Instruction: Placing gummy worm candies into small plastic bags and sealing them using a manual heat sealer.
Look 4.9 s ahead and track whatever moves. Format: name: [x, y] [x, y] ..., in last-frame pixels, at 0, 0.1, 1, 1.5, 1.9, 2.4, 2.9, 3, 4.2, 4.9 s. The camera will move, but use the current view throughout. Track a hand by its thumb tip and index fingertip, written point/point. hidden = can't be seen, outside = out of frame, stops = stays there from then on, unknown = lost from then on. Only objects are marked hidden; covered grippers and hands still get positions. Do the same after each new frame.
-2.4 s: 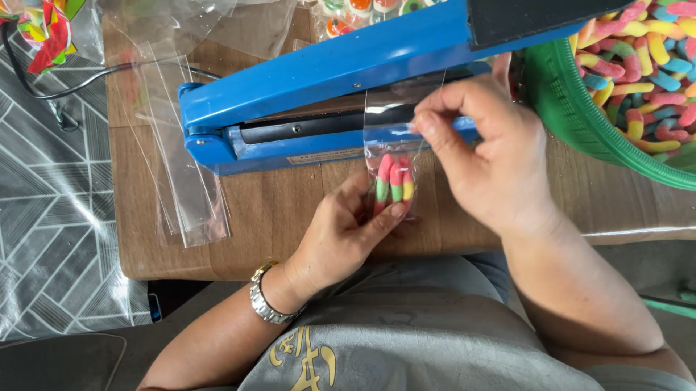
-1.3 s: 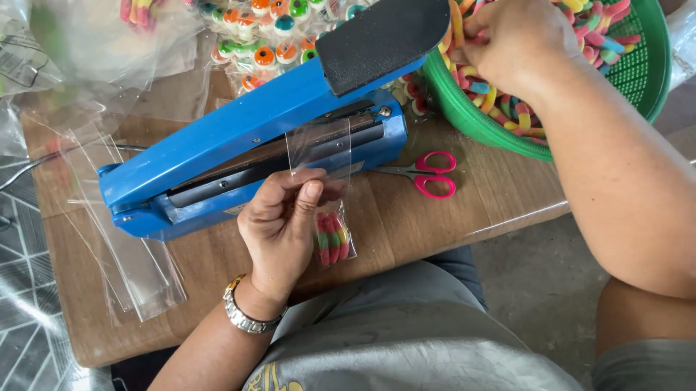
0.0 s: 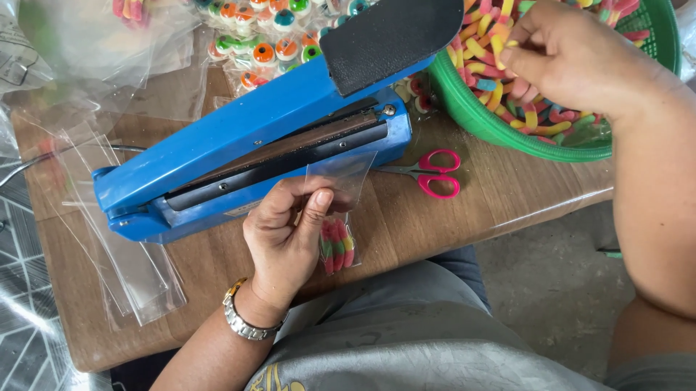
clear plastic candy bag: [338, 212] [337, 212] [337, 216] [335, 212] [338, 206] [336, 200] [340, 218] [342, 223] [336, 238] [340, 244]
bunch of yellow-orange gummy worms: [505, 52] [507, 53] [497, 61] [520, 48] [538, 57] [364, 185] [362, 202] [364, 204] [415, 173] [384, 152]
left hand: [327, 194]/[333, 189] [326, 193]/[332, 188] [324, 193]/[327, 184] [324, 190]/[325, 179] [321, 192]/[322, 180] [362, 213]/[333, 161] [348, 207]/[340, 177] [350, 212]/[344, 178] [325, 199]/[325, 178] [339, 201]/[355, 187]
right hand: [506, 57]/[510, 55] [524, 63]/[519, 50] [497, 83]/[496, 69] [527, 67]/[529, 50] [534, 70]/[550, 54] [370, 199]/[380, 189] [379, 221]/[377, 209] [383, 226]/[378, 211] [431, 176]/[430, 156] [393, 149]/[393, 132]

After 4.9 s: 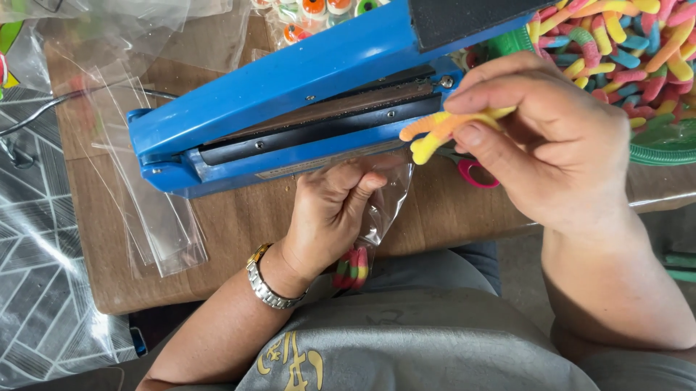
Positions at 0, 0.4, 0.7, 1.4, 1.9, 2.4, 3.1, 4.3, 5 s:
clear plastic candy bag: [375, 223] [374, 224] [377, 224] [378, 223] [377, 223] [377, 224] [372, 223] [367, 227] [375, 208]
bunch of yellow-orange gummy worms: [444, 128] [424, 158] [428, 154] [422, 159] [405, 166] [405, 166] [396, 158] [385, 187] [394, 172]
left hand: [381, 177]/[398, 164] [378, 178]/[374, 195] [380, 184]/[376, 191] [389, 189]/[393, 167] [384, 177]/[380, 184] [385, 175]/[396, 149] [385, 169]/[394, 147] [382, 175]/[360, 179] [414, 211]/[406, 184]
right hand: [454, 125]/[458, 106] [428, 155]/[431, 136] [426, 148]/[431, 131] [421, 142]/[429, 137] [408, 159]/[410, 148] [421, 165]/[419, 156] [400, 153]/[393, 139] [390, 170]/[390, 157] [418, 145]/[397, 140]

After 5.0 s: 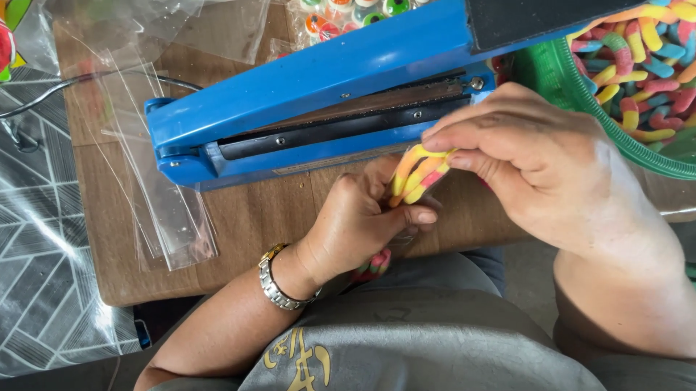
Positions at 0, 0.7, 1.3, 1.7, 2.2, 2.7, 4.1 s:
clear plastic candy bag: [397, 212] [403, 220] [395, 220] [396, 228] [393, 235] [422, 210] [420, 205]
bunch of yellow-orange gummy worms: [419, 176] [416, 185] [407, 182] [406, 178] [392, 183] [438, 177] [443, 179]
left hand: [435, 217]/[428, 187] [432, 210]/[430, 194] [424, 203]/[427, 186] [418, 192]/[420, 183] [420, 195]/[421, 185] [429, 226]/[441, 182] [424, 195]/[439, 173]
right hand: [450, 150]/[428, 144] [456, 148]/[432, 161] [421, 152]/[411, 149] [407, 186]/[408, 152] [393, 174]/[403, 169] [453, 156]/[479, 136] [472, 159]/[450, 155]

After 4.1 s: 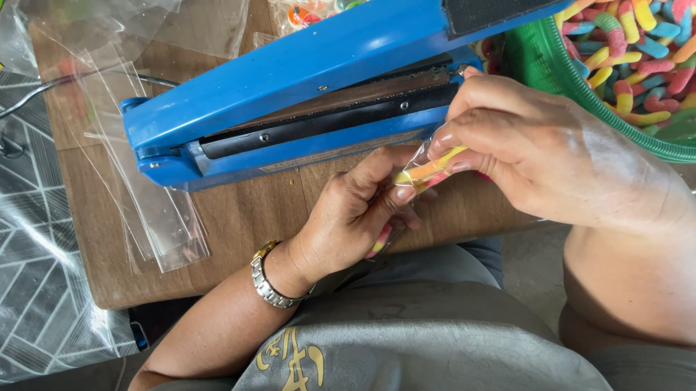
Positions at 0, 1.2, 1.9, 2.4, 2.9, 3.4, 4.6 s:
clear plastic candy bag: [407, 198] [400, 198] [397, 208] [408, 209] [405, 212] [399, 208] [396, 209]
bunch of yellow-orange gummy worms: [430, 169] [410, 164] [402, 178] [417, 182] [413, 199] [403, 188] [398, 184]
left hand: [410, 188]/[426, 164] [407, 185]/[400, 161] [414, 196]/[387, 186] [418, 207]/[410, 169] [413, 197]/[420, 177] [410, 194]/[419, 184] [410, 197]/[407, 165]
right hand: [459, 149]/[436, 145] [425, 147]/[429, 137] [402, 156]/[402, 149] [413, 153]/[411, 156] [404, 166]/[402, 154] [401, 167]/[393, 160] [416, 162]/[435, 105]

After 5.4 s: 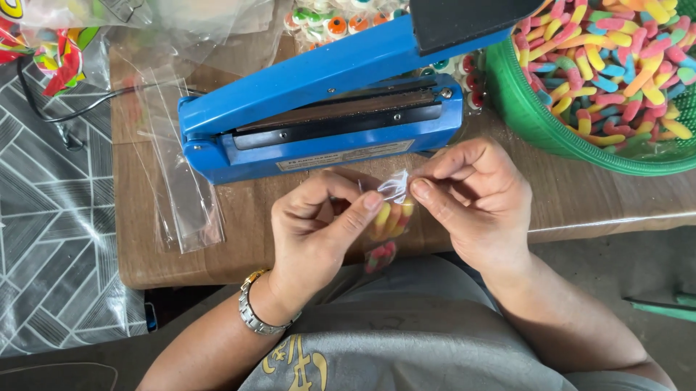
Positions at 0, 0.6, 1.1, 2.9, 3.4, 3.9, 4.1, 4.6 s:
clear plastic candy bag: [388, 225] [364, 180] [365, 202] [370, 181] stops
bunch of yellow-orange gummy worms: [389, 217] [361, 153] [358, 129] [367, 151] stops
blue heat sealer arm: [350, 64] [350, 64] [350, 64] [349, 70] [338, 93] [330, 108] stops
left hand: [377, 201]/[368, 213] [374, 179]/[381, 187] [367, 165]/[374, 184] [373, 167]/[386, 178] [374, 167]/[392, 179] [375, 168]/[392, 179] stops
right hand: [416, 187]/[440, 175] [415, 121]/[418, 109] [354, 169]/[341, 144] [392, 74]/[408, 37] unknown

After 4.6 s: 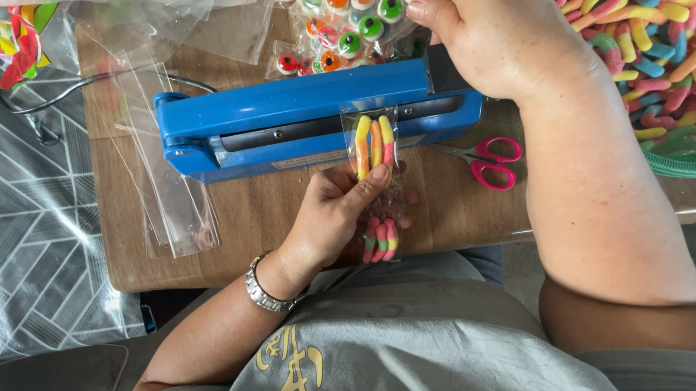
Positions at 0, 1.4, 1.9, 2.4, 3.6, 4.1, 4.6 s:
bunch of yellow-orange gummy worms: [374, 146] [374, 149] [371, 150] [373, 150] [371, 148] [372, 148] [370, 166]
blue heat sealer arm: [329, 92] [328, 93] [326, 88] [354, 47] stops
left hand: [384, 171]/[399, 176] [392, 180]/[403, 173] [388, 191]/[385, 170] [389, 186]/[388, 165] [387, 182]/[385, 165] [396, 175]/[388, 176] [376, 214]/[352, 130]
right hand: outside/[430, 18] [419, 3]/[441, 31] outside/[450, 29] [594, 0]/outside [400, 97]/[414, 79] [386, 96]/[390, 98] [501, 173]/[502, 152]

